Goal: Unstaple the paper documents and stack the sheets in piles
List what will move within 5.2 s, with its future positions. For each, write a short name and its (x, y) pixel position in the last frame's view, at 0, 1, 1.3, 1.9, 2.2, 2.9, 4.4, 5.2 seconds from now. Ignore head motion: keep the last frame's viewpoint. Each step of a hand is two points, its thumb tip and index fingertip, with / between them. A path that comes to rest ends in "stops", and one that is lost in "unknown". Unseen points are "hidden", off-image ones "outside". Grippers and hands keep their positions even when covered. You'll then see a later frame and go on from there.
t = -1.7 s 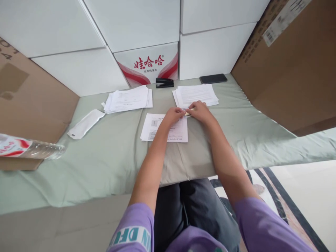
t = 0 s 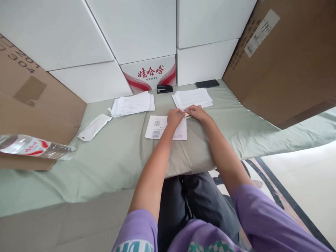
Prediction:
paper document with square printed codes: (165, 127) (158, 126) (174, 106) (172, 99) (173, 97) (192, 97) stops
printed forms with gray header: hidden hidden (147, 95) (177, 100) (134, 101) hidden hidden (162, 103)
left hand: (185, 115)/(183, 114) (167, 106)/(167, 107) (158, 106)/(150, 102) (154, 106)/(155, 109) (155, 105)/(156, 107) (162, 105)/(165, 107) (150, 111)/(148, 106) (165, 110)/(165, 111)
right hand: (186, 112)/(185, 114) (175, 116)/(173, 114) (190, 104)/(189, 104) (188, 103)/(188, 103) (189, 102)/(192, 104) (201, 101)/(202, 96) (166, 113)/(169, 116) (172, 106)/(172, 104)

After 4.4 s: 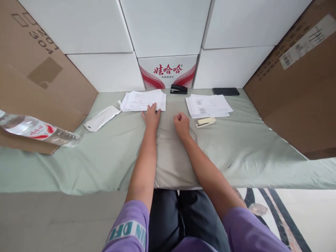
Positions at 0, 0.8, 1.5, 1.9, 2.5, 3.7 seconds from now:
printed forms with gray header: hidden (175, 105) (186, 103) (178, 102) (181, 105) (178, 121)
left hand: (160, 110)/(159, 105) (176, 113)/(176, 114) (157, 107)/(158, 108) (169, 104)/(171, 105) (159, 103)/(153, 95) (164, 118)/(164, 118)
right hand: (176, 116)/(179, 120) (184, 110)/(184, 108) (186, 112)/(190, 105) (184, 109)/(182, 107) (187, 113)/(186, 116) (191, 120)/(189, 120)

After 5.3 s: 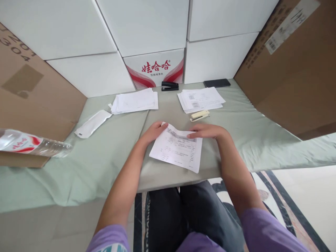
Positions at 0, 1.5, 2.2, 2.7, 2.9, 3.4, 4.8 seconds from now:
cream stapler: (200, 115) (200, 115) (200, 115) (191, 117) (192, 117) hidden (202, 115)
printed forms with gray header: (177, 147) (200, 143) stops
left hand: (169, 123)/(168, 130) (179, 135)/(181, 132) (178, 136)/(181, 133) (179, 136)/(182, 134) (179, 136)/(183, 134) (179, 136)/(183, 133) (198, 112)/(192, 114)
right hand: (187, 137)/(188, 139) (202, 128)/(203, 130) (205, 120)/(208, 124) (189, 107)/(191, 111) (190, 108)/(192, 112) (189, 109)/(190, 113) (191, 98)/(190, 101)

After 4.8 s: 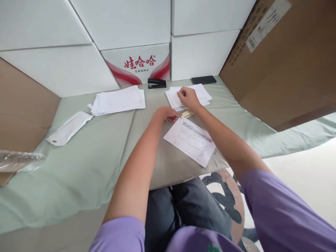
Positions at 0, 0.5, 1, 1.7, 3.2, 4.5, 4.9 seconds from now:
printed forms with gray header: (190, 141) (191, 140) (189, 141) (188, 141) (162, 113) (190, 93) (190, 95)
left hand: (186, 110)/(181, 112) (181, 118)/(179, 115) (184, 117)/(177, 117) (182, 122)/(182, 118) (141, 100)/(137, 105) (149, 105)/(148, 104) (149, 109)/(150, 110)
right hand: (178, 95)/(178, 98) (177, 104)/(178, 99) (179, 100)/(179, 98) (184, 96)/(181, 100) (180, 93)/(181, 103) (205, 96)/(202, 95) (207, 80)/(209, 77)

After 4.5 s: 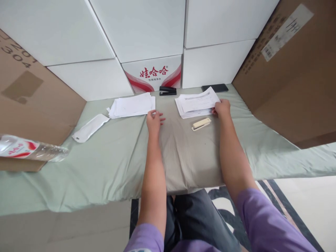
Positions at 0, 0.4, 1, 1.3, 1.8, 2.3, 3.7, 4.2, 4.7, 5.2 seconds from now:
white sheets with dark printed bar: hidden hidden (133, 104) (133, 104) (133, 104) (132, 105) (140, 107) (141, 102) (163, 104) (165, 99)
left hand: (158, 112)/(157, 111) (158, 115)/(158, 116) (144, 114)/(143, 112) (148, 114)/(145, 107) (143, 111)/(145, 112) (146, 109)/(146, 108) (151, 120)/(149, 108) (144, 105)/(148, 105) (156, 114)/(154, 103) (153, 118)/(148, 106)
right hand: (215, 105)/(212, 103) (216, 89)/(219, 87) (152, 120)/(152, 124) (152, 119)/(152, 124) (153, 119)/(154, 123) (153, 119)/(154, 123) (152, 119)/(153, 123) (160, 110)/(157, 114) (175, 108)/(173, 104) (180, 105)/(180, 101)

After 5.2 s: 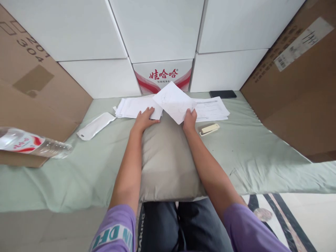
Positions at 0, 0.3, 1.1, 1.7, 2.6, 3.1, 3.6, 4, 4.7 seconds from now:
white sheets with dark printed bar: (174, 102) (178, 100) (170, 109) (169, 105) (169, 129) (163, 127) (162, 125) (150, 145) (166, 136)
left hand: (159, 120)/(156, 108) (153, 111)/(154, 112) (173, 116)/(176, 115) (155, 108)/(154, 104) (152, 124)/(151, 121) (143, 122)/(140, 118) (153, 125)/(151, 123) (138, 123)/(140, 132) (145, 121)/(146, 124)
right hand: (188, 109)/(187, 105) (191, 109)/(191, 103) (180, 107)/(176, 107) (182, 107)/(181, 107) (183, 123)/(182, 124) (181, 126)/(179, 124) (179, 127)/(178, 128) (179, 131)/(171, 124) (176, 132)/(174, 130)

